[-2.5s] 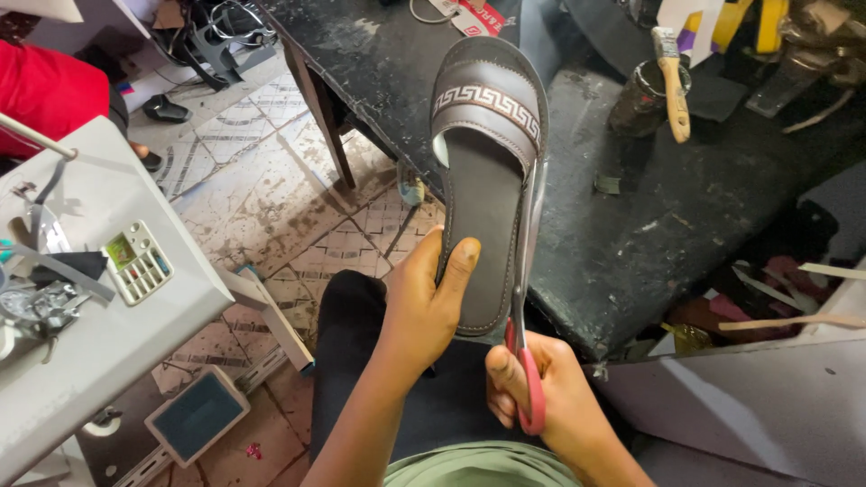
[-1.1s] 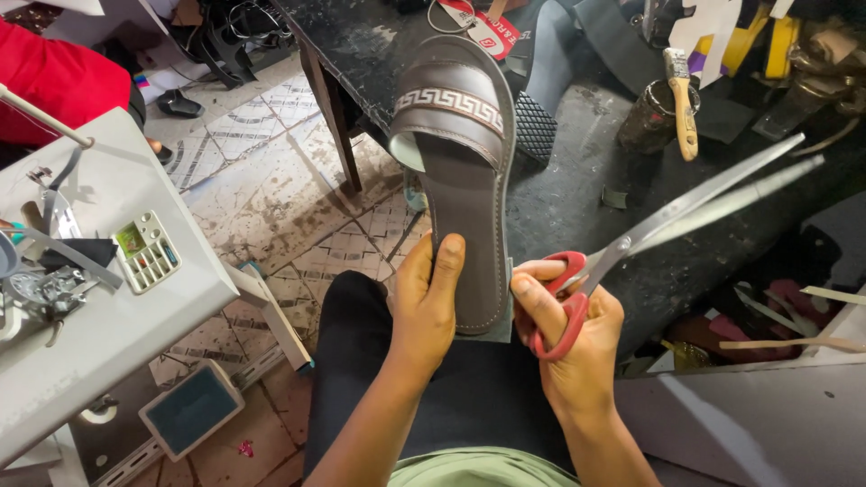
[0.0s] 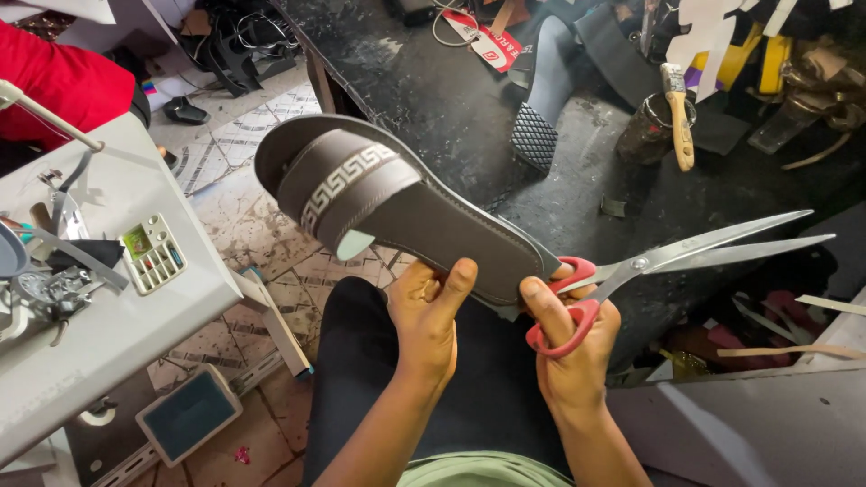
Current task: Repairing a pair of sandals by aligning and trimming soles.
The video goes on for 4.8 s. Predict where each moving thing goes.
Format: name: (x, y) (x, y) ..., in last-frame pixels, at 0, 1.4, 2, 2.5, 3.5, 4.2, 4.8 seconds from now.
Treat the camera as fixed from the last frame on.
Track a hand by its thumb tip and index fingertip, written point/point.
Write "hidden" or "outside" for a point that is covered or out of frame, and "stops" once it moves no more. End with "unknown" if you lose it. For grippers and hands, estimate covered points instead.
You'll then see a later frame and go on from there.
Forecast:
brown sandal with patterned strap: (406, 210) (393, 305) (364, 276) (365, 260) (422, 298) (470, 332) (432, 331)
large red-handled scissors: (640, 265) (659, 300) (636, 299) (619, 300) (636, 228) (538, 133) (573, 226)
left hand: (468, 265)/(471, 256) (438, 325)/(429, 312) (374, 212)/(386, 252) (420, 300)/(415, 235) (492, 330)/(466, 250) (446, 253)/(469, 244) (422, 246)/(444, 255)
right hand: (534, 281)/(533, 260) (523, 336)/(541, 296) (525, 353)/(526, 305) (498, 326)/(508, 299) (556, 257)/(558, 243) (476, 217)/(479, 210) (530, 279)/(511, 283)

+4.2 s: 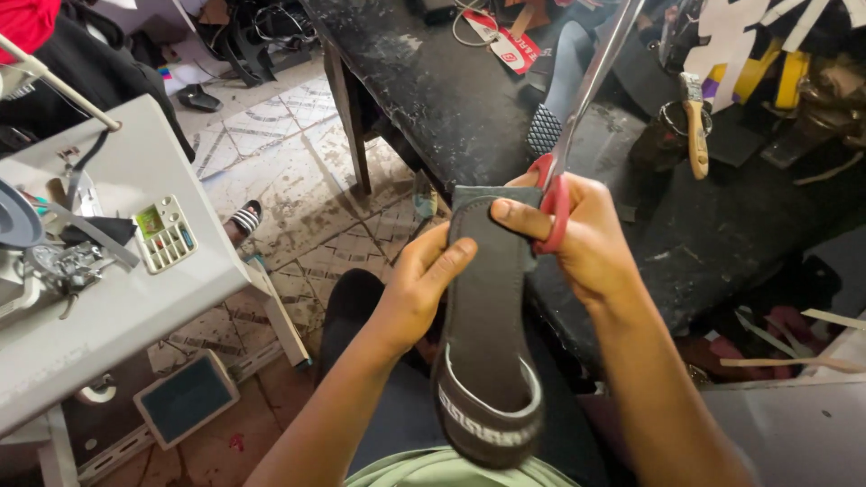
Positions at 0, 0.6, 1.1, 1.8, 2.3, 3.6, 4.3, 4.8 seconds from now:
brown sandal with patterned strap: (487, 325) (449, 321) (426, 343) (411, 236) (430, 155) (448, 151) (443, 157) (439, 160)
large red-handled scissors: (570, 129) (597, 225) (537, 234) (573, 270) (541, 354) (486, 359) (485, 356) (496, 358)
left hand: (469, 244)/(491, 237) (446, 235)/(464, 246) (484, 283)/(480, 284) (354, 230)/(424, 202) (365, 137)/(466, 129) (351, 113)/(475, 123) (366, 135)/(476, 138) (364, 135)/(468, 135)
right hand: (501, 210)/(503, 203) (550, 275)/(529, 279) (519, 301)/(522, 301) (503, 302)/(489, 302) (546, 424)/(504, 389) (480, 419)/(493, 439) (493, 415)/(500, 441) (505, 415)/(506, 429)

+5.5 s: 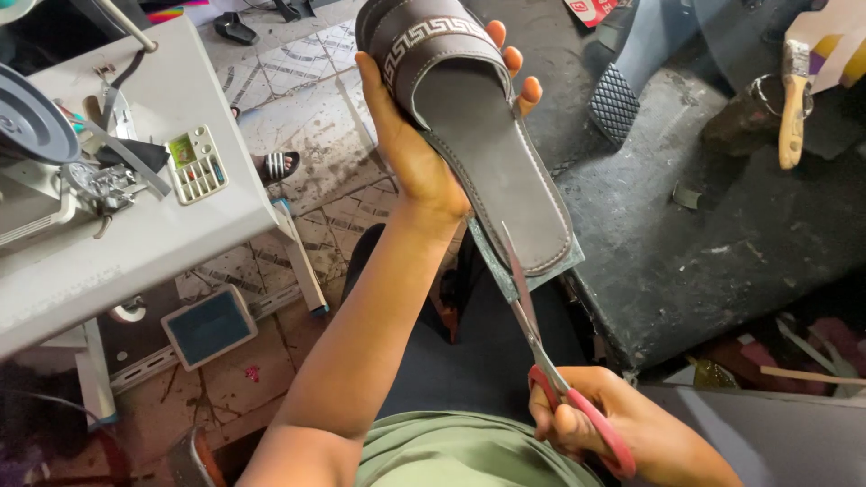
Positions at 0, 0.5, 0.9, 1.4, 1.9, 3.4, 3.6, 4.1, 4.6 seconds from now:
right hand: (547, 417)/(548, 432) (544, 419)/(576, 434) (532, 415)/(568, 436) (541, 418)/(561, 431) (556, 437)/(537, 432) (547, 438)/(540, 429) (556, 436)/(541, 433) (550, 437)/(538, 435) (551, 425)/(541, 437)

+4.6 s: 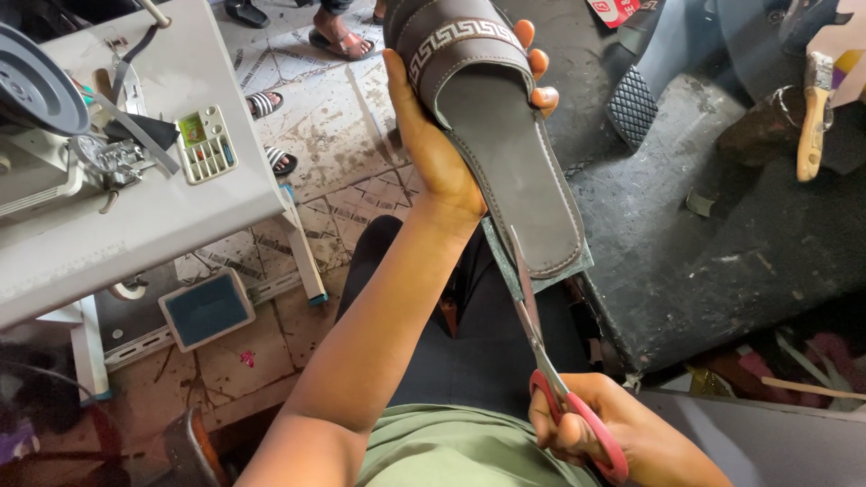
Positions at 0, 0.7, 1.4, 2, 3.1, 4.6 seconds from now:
brown sandal with patterned strap: (495, 135) (495, 134) (500, 151) (507, 153) (520, 167) (505, 176)
left hand: (383, 57)/(490, 22) (388, 57)/(492, 24) (398, 74)/(498, 51) (409, 75)/(509, 54) (416, 87)/(521, 69) (405, 102)/(511, 83)
right hand: (560, 429)/(545, 440) (544, 412)/(565, 433) (551, 425)/(554, 441) (548, 421)/(556, 440) (564, 428)/(550, 436) (558, 420)/(571, 446)

